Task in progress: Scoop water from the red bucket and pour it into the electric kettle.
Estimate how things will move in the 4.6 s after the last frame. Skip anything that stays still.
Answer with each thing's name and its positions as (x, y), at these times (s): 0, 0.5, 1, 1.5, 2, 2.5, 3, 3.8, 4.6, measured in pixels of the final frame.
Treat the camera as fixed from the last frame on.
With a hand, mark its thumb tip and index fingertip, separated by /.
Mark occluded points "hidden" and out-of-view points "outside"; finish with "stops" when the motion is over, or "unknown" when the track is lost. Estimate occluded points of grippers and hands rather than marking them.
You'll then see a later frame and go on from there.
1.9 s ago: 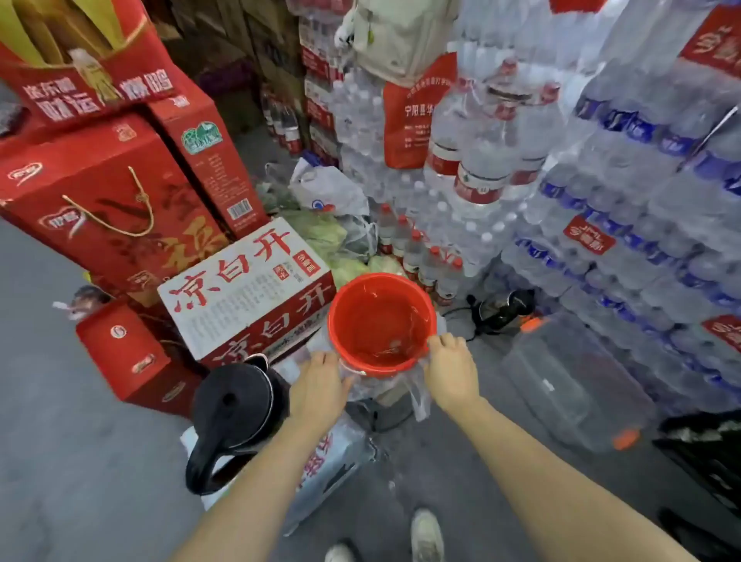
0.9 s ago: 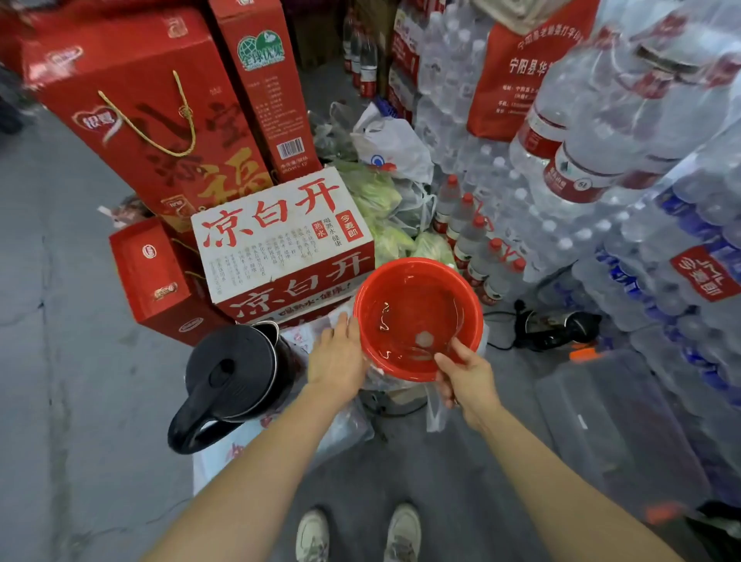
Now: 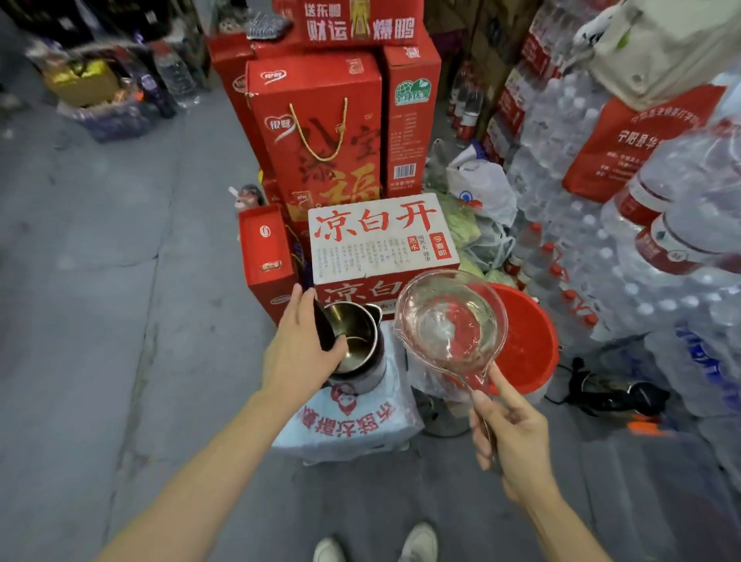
black and red electric kettle: (352, 348) (331, 352) (324, 354) (323, 354) (327, 353) (340, 349) (343, 348) (333, 355) (324, 355)
clear plastic water scoop: (452, 322) (405, 312) (384, 306) (370, 307) (389, 294) (492, 332) (496, 340) (416, 330) (387, 305)
left hand: (347, 334)/(312, 288) (305, 345)/(277, 291) (296, 346)/(268, 291) (286, 351)/(255, 297) (288, 349)/(260, 295) (292, 343)/(271, 297) (291, 341)/(267, 299) (296, 345)/(263, 296) (294, 348)/(264, 298)
right hand: (474, 398)/(493, 359) (428, 383)/(448, 338) (404, 366)/(417, 324) (389, 380)/(390, 344) (435, 380)/(418, 338) (511, 366)/(510, 332) (515, 383)/(531, 368) (441, 400)/(461, 357) (409, 366)/(422, 327)

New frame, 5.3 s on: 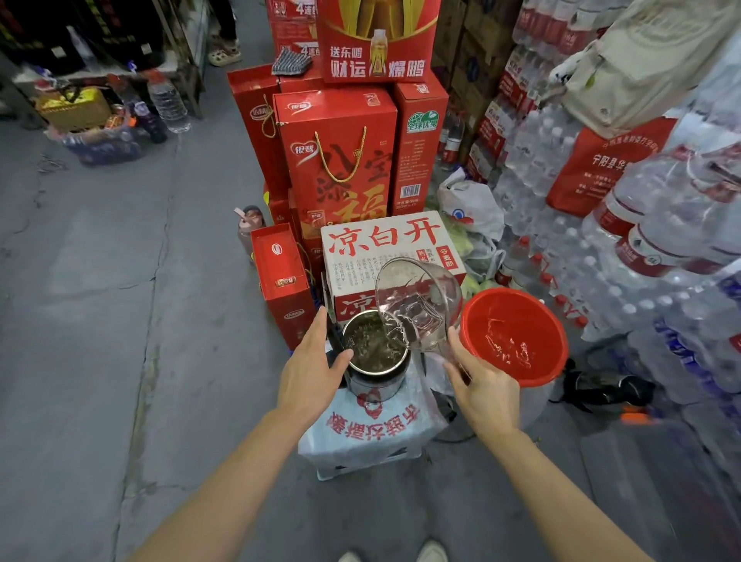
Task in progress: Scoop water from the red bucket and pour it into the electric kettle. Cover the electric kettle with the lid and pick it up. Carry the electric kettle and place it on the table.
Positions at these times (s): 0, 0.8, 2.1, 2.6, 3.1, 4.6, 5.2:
black and red electric kettle: (374, 353) (382, 349) (370, 349) (372, 347) (418, 345) hidden hidden
clear plastic water scoop: (418, 304) (497, 319) (507, 343) (507, 343) (507, 343) hidden hidden
left hand: (352, 348)/(323, 302) (365, 344)/(336, 298) (337, 372)/(335, 353) (348, 363)/(341, 339) (394, 342)/(390, 307) unknown
right hand: (445, 368)/(450, 328) (499, 363)/(521, 350) (406, 371)/(422, 354) (412, 355)/(406, 341) (457, 371)/(461, 355) unknown

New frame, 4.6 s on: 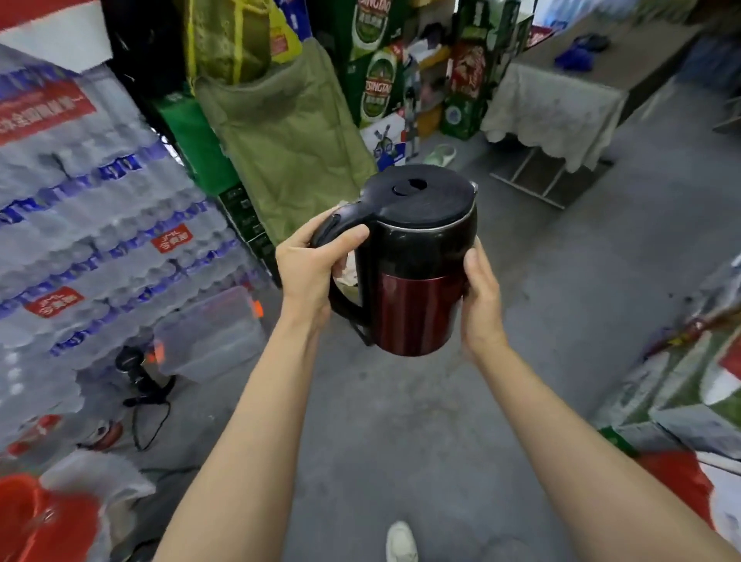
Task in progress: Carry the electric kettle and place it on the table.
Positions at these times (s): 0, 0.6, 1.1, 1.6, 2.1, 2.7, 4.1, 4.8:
black and red electric kettle: (413, 261) (582, 168) (653, 84) (702, 22) outside outside outside outside
left hand: (366, 228)/(350, 211) (560, 121)/(547, 117) (640, 37)/(628, 36) outside outside outside outside outside
right hand: (459, 245)/(457, 225) (625, 158)/(619, 159) (697, 80)/(695, 76) (732, 20)/(729, 17) outside outside outside outside

